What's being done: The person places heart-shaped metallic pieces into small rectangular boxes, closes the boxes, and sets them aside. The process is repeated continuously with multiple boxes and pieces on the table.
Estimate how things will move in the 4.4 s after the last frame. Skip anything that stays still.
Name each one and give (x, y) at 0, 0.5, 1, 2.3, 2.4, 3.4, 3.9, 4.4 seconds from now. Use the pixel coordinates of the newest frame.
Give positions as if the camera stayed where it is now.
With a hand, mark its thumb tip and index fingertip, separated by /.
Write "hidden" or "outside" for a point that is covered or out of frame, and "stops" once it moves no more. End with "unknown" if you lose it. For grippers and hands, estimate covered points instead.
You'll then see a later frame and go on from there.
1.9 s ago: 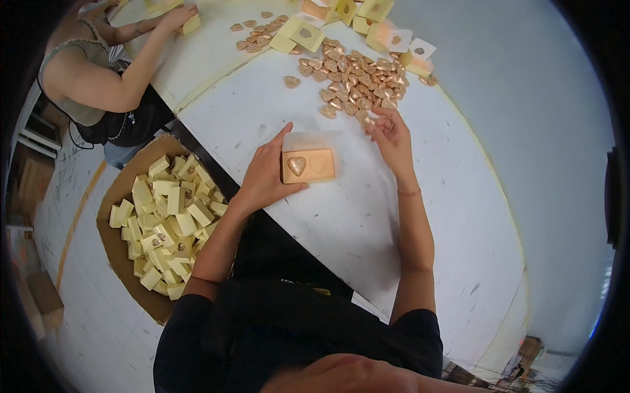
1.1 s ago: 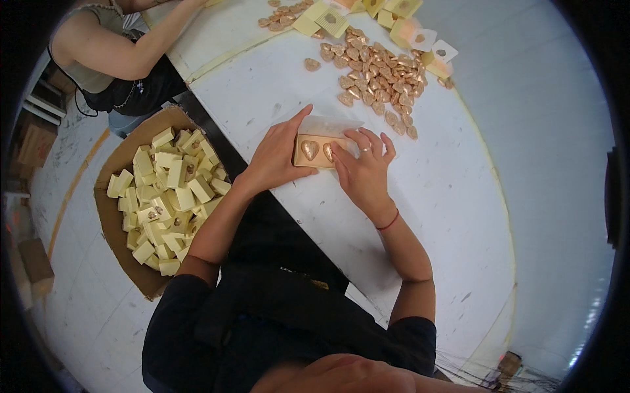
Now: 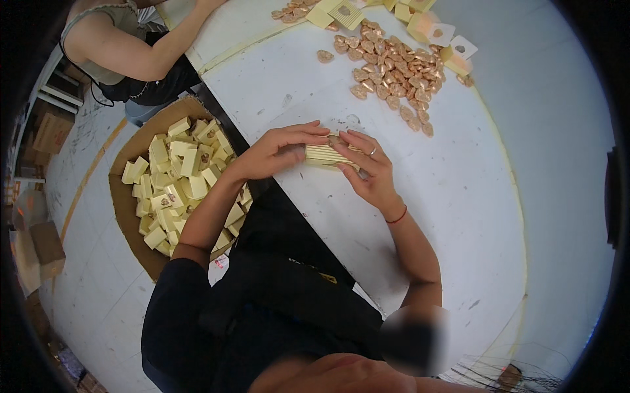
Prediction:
small yellow gift box: (329, 154) (337, 160) (178, 162) hidden hidden hidden hidden hidden
small yellow gift box: (335, 13) (335, 13) (334, 9) (324, 138) stops
left hand: (308, 161)/(327, 143) (317, 182)/(323, 164) (180, 168)/(173, 146) (320, 172)/(305, 104) stops
right hand: (339, 168)/(335, 146) (353, 188)/(345, 172) (359, 11)/(354, 12) (327, 146)/(326, 137) (326, 148)/(326, 139) (391, 98)/(390, 89) (347, 142)/(337, 131) (339, 165)/(321, 147)

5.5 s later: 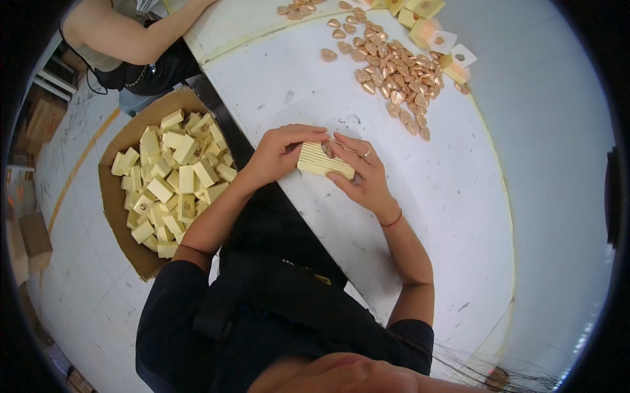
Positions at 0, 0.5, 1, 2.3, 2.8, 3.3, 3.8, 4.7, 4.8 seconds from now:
small yellow gift box: (432, 37) (432, 37) (432, 37) (434, 42) (322, 99) (310, 142) (326, 152) (322, 153) (328, 153)
small yellow gift box: (458, 64) (458, 64) (458, 64) (462, 64) (386, 98) (379, 93) (361, 86) stops
rose-gold foil heart: hidden hidden hidden hidden hidden hidden (412, 106) (320, 153) (320, 153)
left hand: (306, 146)/(326, 135) (309, 168)/(321, 155) (310, 166)/(314, 163) (217, 124)/(218, 119) (305, 141)/(296, 71) (299, 182)/(263, 115) (317, 176)/(306, 110) stops
right hand: (331, 174)/(332, 145) (342, 170)/(337, 148) (348, 171)/(340, 153) (432, 45)/(451, 53) (355, 112)/(358, 93) (400, 112)/(397, 103) (409, 113)/(412, 107) (355, 171)/(352, 162) (382, 159)/(382, 150)

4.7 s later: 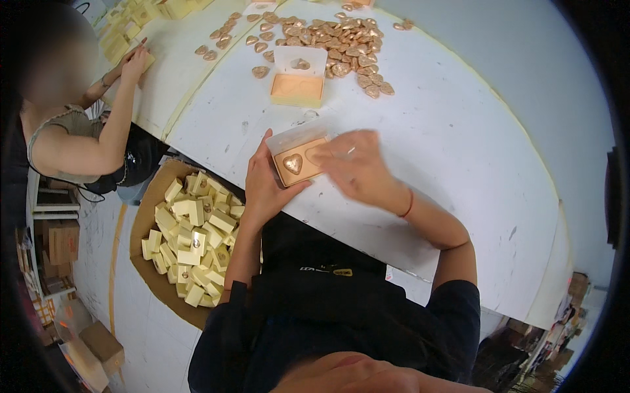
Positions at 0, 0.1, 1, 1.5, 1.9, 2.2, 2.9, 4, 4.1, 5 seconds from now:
small yellow gift box: (298, 84) (298, 84) (298, 84) (298, 84) (298, 84) (298, 84) (298, 84) (298, 84) (298, 84) (282, 114)
left hand: (309, 184)/(268, 133) (309, 183)/(268, 133) (311, 184)/(273, 130) (291, 188)/(259, 135) (288, 174)/(267, 137) (296, 159)/(293, 142) (291, 169)/(298, 154) (305, 190)/(304, 185) (303, 191)/(302, 189) (280, 141)/(237, 102)
right hand: (334, 161)/(326, 154) (355, 137)/(349, 129) (330, 154)/(316, 148) (326, 166)/(329, 115) (325, 149)/(327, 107) (336, 150)/(320, 132) (320, 177)/(309, 158) (339, 172)/(323, 167) (339, 172)/(323, 167) (355, 83)/(358, 75)

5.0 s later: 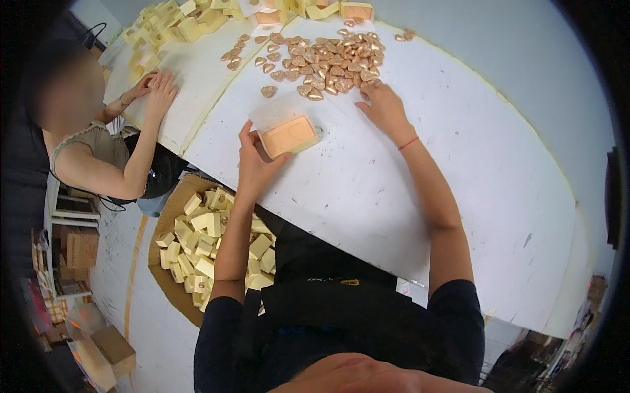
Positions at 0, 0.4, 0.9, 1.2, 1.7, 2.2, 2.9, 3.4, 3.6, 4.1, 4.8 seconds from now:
small yellow gift box: (287, 133) (303, 144) (307, 145) (308, 143) (306, 145) (310, 145) (314, 150) (304, 154) stops
rose-gold foil heart: (366, 90) (300, 153) (298, 153) (298, 150) (298, 150) (298, 150) hidden hidden hidden hidden hidden
rose-gold foil heart: hidden (386, 109) (386, 109) (388, 94) (313, 145) (320, 144) (321, 153) hidden hidden hidden hidden
left hand: (288, 159)/(247, 122) (305, 170)/(271, 120) (308, 173)/(275, 119) (308, 172)/(273, 118) (307, 171)/(274, 119) (304, 169)/(291, 141) (305, 167)/(308, 147) (299, 173)/(292, 153) (300, 173)/(291, 143) (293, 173)/(294, 164) (291, 172)/(288, 167)
right hand: (358, 99)/(360, 90) (307, 148)/(296, 139) (315, 146)/(308, 144) (394, 111)/(394, 103) (317, 140)/(309, 137) (337, 133)/(327, 122) (320, 154)/(306, 136) (322, 162)/(302, 143) (325, 160)/(302, 145) (331, 167)/(315, 158) (331, 167)/(317, 159)

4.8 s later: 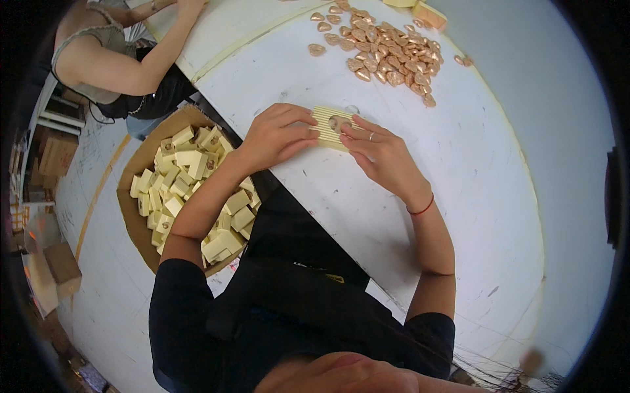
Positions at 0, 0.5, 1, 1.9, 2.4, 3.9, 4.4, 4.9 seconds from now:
small yellow gift box: hidden hidden outside outside outside (325, 111) stops
small yellow gift box: hidden hidden hidden hidden hidden outside (447, 147) (447, 147)
small yellow gift box: hidden hidden hidden hidden hidden (409, 1) (472, 100) (469, 98)
left hand: (310, 142)/(309, 136) (323, 161)/(332, 130) (231, 110)/(230, 93) outside outside (392, 10)/outside (395, 42)/(405, 22) (332, 140)/(302, 73)
right hand: (354, 153)/(344, 140) (362, 170)/(352, 137) (447, 49)/(451, 48) outside/(406, 0) outside (406, 1)/(414, 1) (494, 109)/(505, 92) (386, 90)/(392, 78)

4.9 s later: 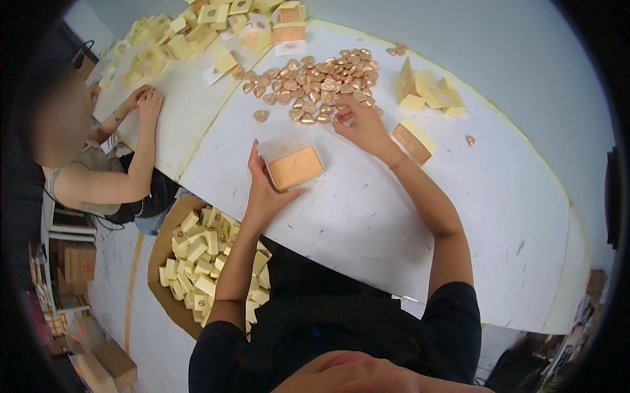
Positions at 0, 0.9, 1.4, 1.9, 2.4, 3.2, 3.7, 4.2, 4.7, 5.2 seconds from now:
small yellow gift box: (293, 165) (302, 165) (301, 163) (301, 164) (302, 164) (305, 164) (306, 163) (301, 179) (298, 182) (302, 177)
rose-gold foil heart: (341, 115) (289, 174) (289, 174) (289, 174) (289, 174) (289, 174) (289, 174) (294, 183) hidden hidden
rose-gold foil heart: hidden hidden (343, 135) (347, 143) (311, 166) (310, 164) (310, 164) (312, 176) hidden hidden
left hand: (304, 188)/(257, 143) (304, 187)/(265, 144) (303, 187)/(264, 142) (303, 187)/(263, 143) (304, 187)/(265, 142) (305, 187)/(267, 141) (306, 190)/(272, 143) (289, 178)/(297, 161) (289, 197)/(293, 175) (291, 200)/(291, 181)
right hand: (333, 122)/(334, 108) (324, 114)/(319, 105) (342, 140)/(344, 133) (352, 148)/(346, 138) (313, 172)/(313, 159) (318, 171)/(319, 162) (325, 141)/(317, 126) (309, 178)/(295, 160) (313, 188)/(302, 173) (331, 198)/(327, 190)

